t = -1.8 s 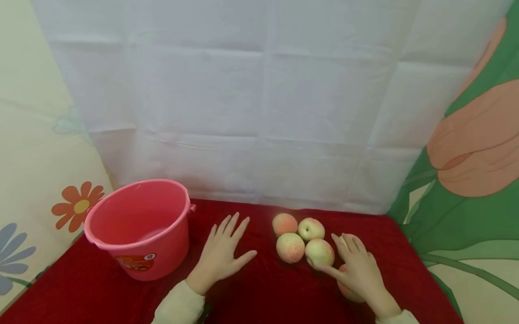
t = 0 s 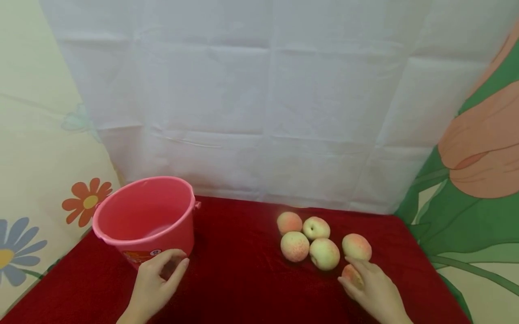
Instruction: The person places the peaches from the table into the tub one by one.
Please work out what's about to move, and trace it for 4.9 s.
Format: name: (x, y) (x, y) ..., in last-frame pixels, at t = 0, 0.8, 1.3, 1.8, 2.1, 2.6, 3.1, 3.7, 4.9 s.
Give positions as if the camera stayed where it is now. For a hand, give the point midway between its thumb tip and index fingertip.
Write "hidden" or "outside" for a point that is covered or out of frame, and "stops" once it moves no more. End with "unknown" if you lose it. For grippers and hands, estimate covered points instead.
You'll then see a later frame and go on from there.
pink plastic bucket: (147, 225) (147, 225) (147, 225) (147, 223) (152, 222) (170, 218) (179, 221) stops
left hand: (186, 263) (129, 258) (104, 238) (109, 232) (115, 231) (133, 229) (141, 231) stops

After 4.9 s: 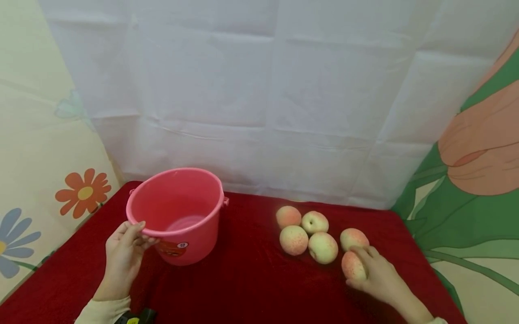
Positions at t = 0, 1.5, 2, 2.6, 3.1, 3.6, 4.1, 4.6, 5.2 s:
pink-blushed peach: (354, 266) (346, 241) (337, 238) (326, 235) (315, 231) (305, 229) (299, 224) (292, 220) (283, 214)
right hand: (351, 268) (342, 243) (334, 239) (323, 235) (311, 231) (301, 228) (295, 224) (288, 219) (278, 214)

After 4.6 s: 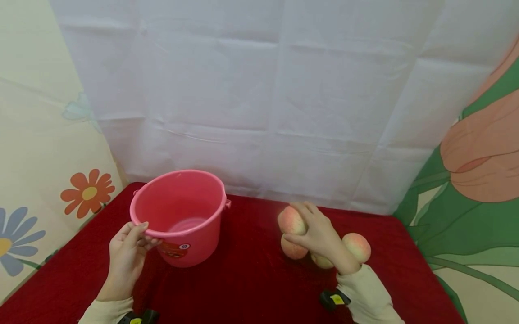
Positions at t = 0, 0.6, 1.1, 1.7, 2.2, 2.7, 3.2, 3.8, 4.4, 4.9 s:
pink-blushed peach: (293, 222) (283, 217) (272, 213) (263, 215) (242, 208) (224, 199) (211, 191) (193, 194) (190, 199) (195, 222)
right hand: (289, 221) (279, 217) (267, 213) (256, 214) (236, 208) (217, 199) (203, 191) (186, 196) (185, 198) (194, 200)

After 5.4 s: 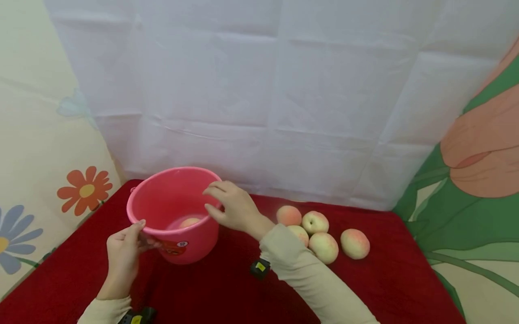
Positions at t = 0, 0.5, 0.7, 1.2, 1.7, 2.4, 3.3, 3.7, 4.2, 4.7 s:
right hand: (204, 202) (217, 207) (220, 209) (232, 215) (244, 222) (264, 227) (293, 235) (302, 234) (311, 240) (314, 248)

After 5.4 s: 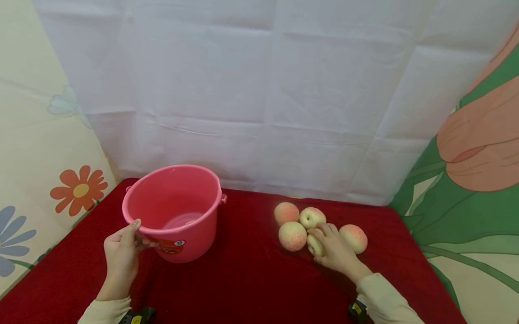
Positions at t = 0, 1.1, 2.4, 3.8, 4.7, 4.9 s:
pale yellow-green peach: (317, 244) (321, 237) (320, 228) (310, 213) (299, 204) (295, 202)
right hand: (315, 248) (319, 241) (319, 229) (307, 216) (296, 206) (293, 204)

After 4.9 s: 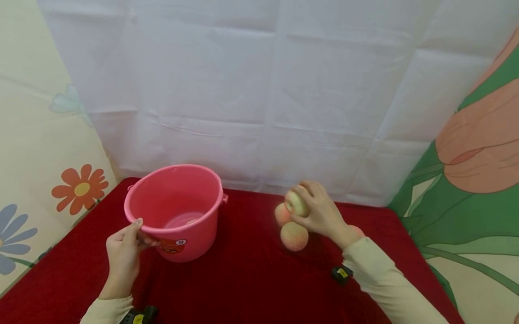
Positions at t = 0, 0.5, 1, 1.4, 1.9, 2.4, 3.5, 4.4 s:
pale yellow-green peach: (297, 202) (290, 200) (282, 199) (275, 195) (263, 190) (251, 184) (220, 176) (196, 178)
right hand: (294, 204) (287, 201) (278, 199) (271, 197) (258, 191) (245, 187) (214, 177) (189, 179)

